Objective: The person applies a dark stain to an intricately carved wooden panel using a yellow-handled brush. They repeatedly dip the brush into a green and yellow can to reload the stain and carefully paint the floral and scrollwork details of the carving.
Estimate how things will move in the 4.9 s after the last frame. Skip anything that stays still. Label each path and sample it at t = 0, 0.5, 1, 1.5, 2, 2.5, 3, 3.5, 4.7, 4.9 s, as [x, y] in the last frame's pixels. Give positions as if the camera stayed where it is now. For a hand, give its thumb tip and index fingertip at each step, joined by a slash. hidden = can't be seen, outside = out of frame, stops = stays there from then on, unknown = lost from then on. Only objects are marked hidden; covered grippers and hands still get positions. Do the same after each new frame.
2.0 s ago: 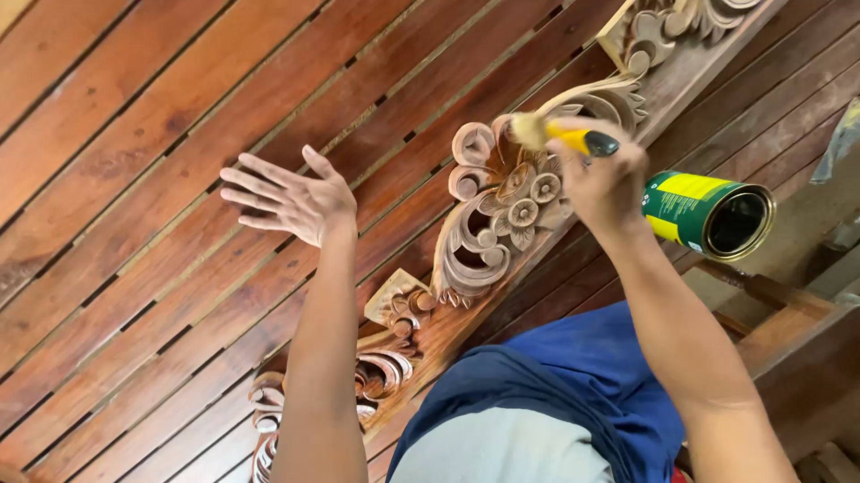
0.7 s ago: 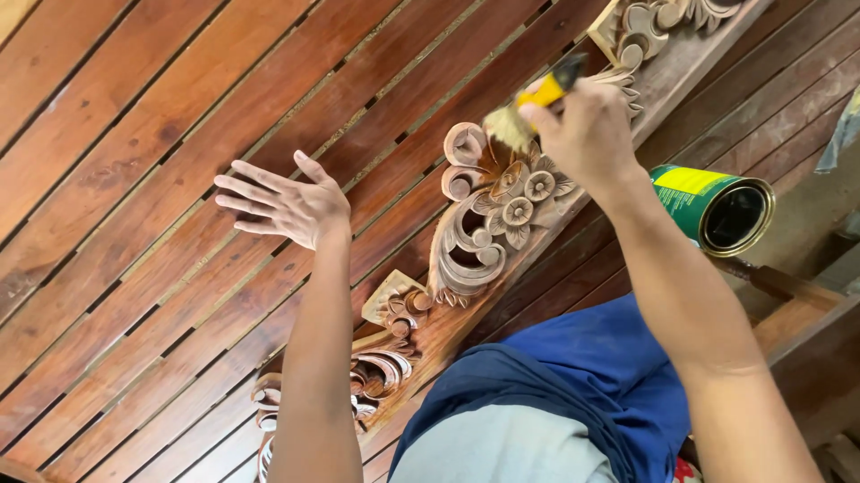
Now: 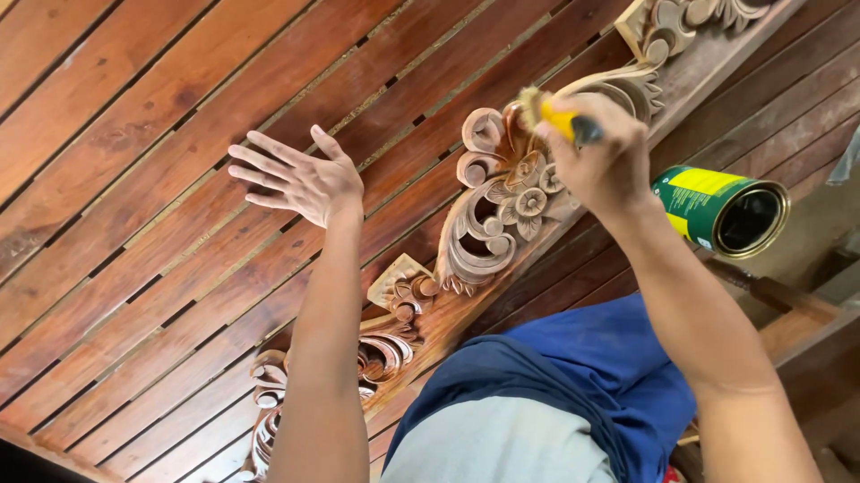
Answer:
yellow-handled paintbrush: [559, 118] [561, 126] [561, 122] [551, 85] [532, 122] [525, 108] [514, 147] [514, 155] [586, 109] [550, 174]
right hand: [534, 121]/[550, 108] [539, 130]/[549, 120] [532, 121]/[545, 113] [538, 93]/[541, 82] [507, 114]/[524, 107] [502, 108]/[527, 114] [504, 152]/[504, 152] [513, 171]/[508, 154] [575, 98]/[586, 91] [541, 178]/[537, 170]

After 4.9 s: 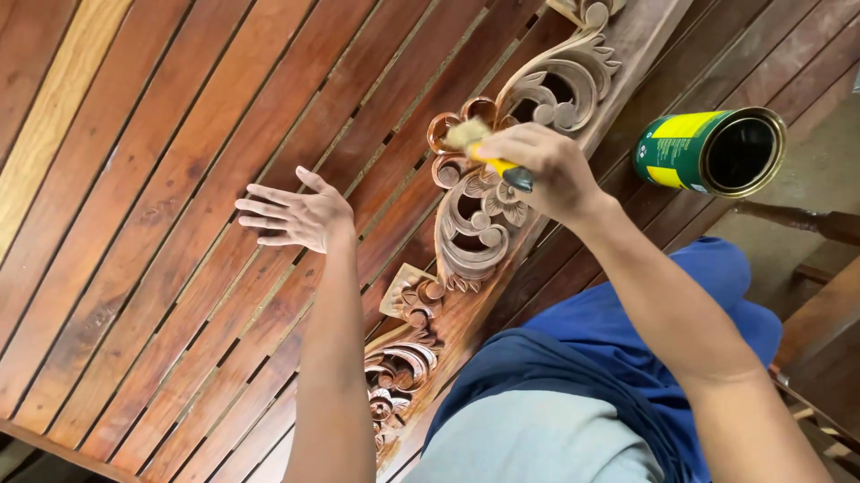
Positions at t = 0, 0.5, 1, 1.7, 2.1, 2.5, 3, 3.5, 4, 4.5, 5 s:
yellow-handled paintbrush: [490, 156] outside [775, 139] outside [781, 175] [557, 209] [476, 175] [443, 178] [437, 186] [440, 157] [481, 142]
right hand: [485, 161]/[475, 155] outside [760, 152]/[769, 131] outside [799, 177]/[803, 155] [539, 214]/[544, 196] [462, 179]/[462, 171] [438, 182]/[433, 171] [431, 187]/[428, 176] [435, 155]/[432, 142] [473, 153]/[470, 140]

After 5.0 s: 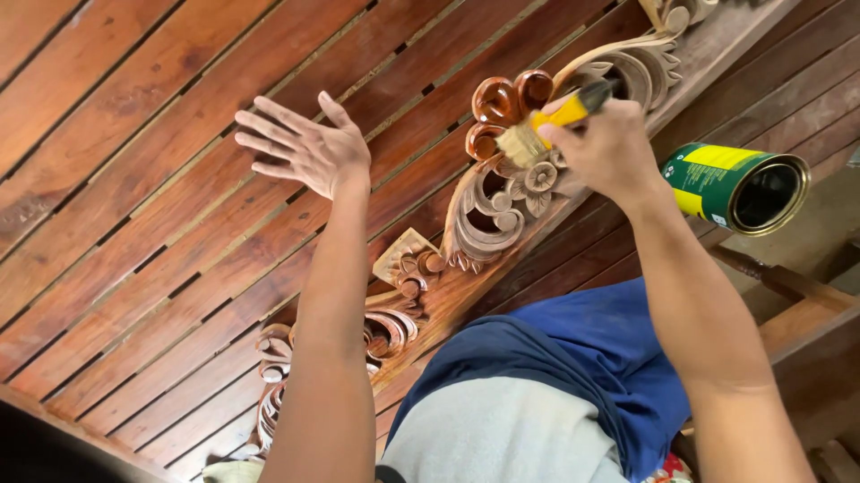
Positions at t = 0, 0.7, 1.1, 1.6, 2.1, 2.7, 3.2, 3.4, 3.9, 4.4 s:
yellow-handled paintbrush: [556, 119] [546, 122] [533, 126] [551, 114] [570, 133] [610, 117] [599, 112] [577, 132] [646, 131] outside
right hand: [543, 128]/[544, 114] [534, 124]/[534, 113] [526, 131]/[520, 116] [556, 115]/[541, 112] [561, 122]/[574, 116] [577, 122]/[596, 117] [571, 115]/[591, 114] [558, 126]/[592, 124] [620, 136]/[643, 127] outside

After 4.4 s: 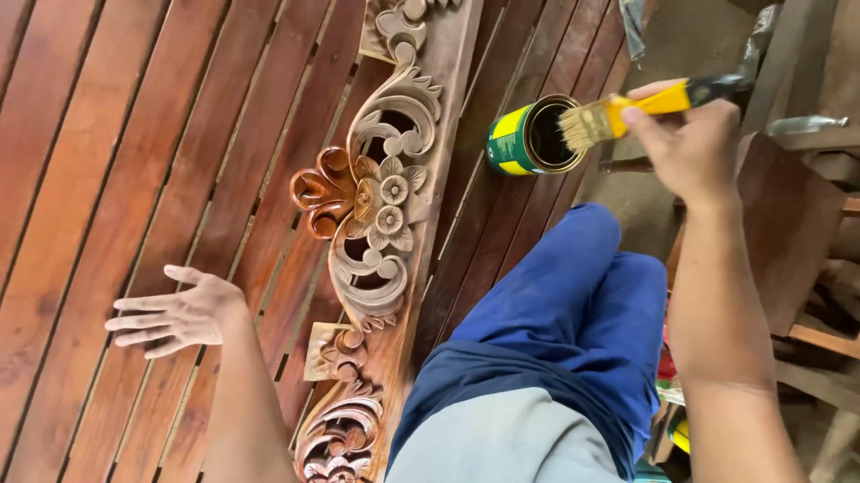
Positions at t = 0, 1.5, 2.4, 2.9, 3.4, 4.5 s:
yellow-handled paintbrush: [642, 107] [652, 112] [416, 200] [402, 205] [382, 149] [376, 129]
right hand: [628, 108]/[630, 99] [649, 107]/[648, 104] [409, 200]/[411, 188] [389, 194]/[395, 186] [374, 152]/[368, 145] [361, 148]/[370, 138]

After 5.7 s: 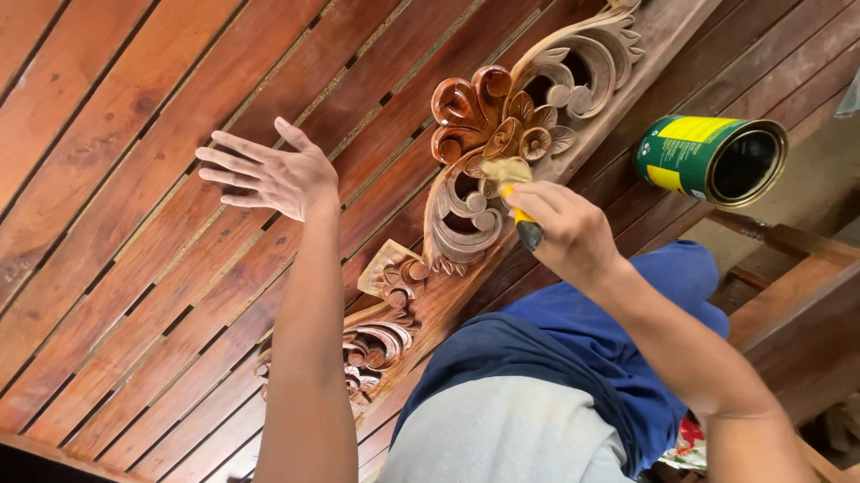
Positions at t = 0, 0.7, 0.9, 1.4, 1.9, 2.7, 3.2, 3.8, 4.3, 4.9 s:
yellow-handled paintbrush: [517, 204] [495, 209] [487, 218] [633, 179] outside [514, 196] [539, 168] [856, 170] [827, 150] outside
right hand: [511, 214]/[504, 204] [501, 214]/[485, 211] [505, 224]/[478, 215] [641, 173]/[647, 168] outside [513, 205]/[503, 195] [530, 178]/[523, 171] [849, 154]/outside [803, 155]/[818, 140] outside

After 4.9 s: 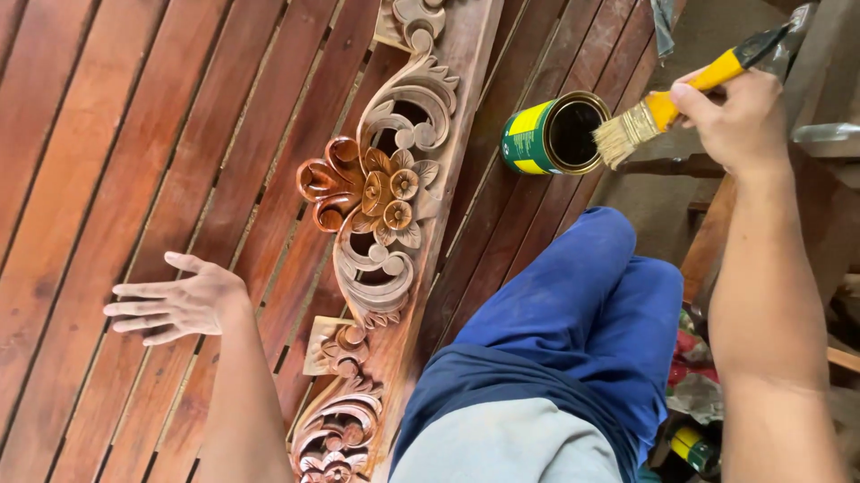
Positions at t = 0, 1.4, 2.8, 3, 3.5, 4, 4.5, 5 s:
yellow-handled paintbrush: [683, 97] [472, 202] [461, 146] [455, 144] [413, 165] [399, 141] [406, 197] [407, 175]
right hand: [680, 91]/[675, 91] [460, 206]/[464, 194] [443, 161]/[435, 154] [440, 163]/[432, 150] [402, 167]/[396, 163] [390, 146]/[385, 135] [404, 203]/[402, 190] [398, 202]/[397, 194]

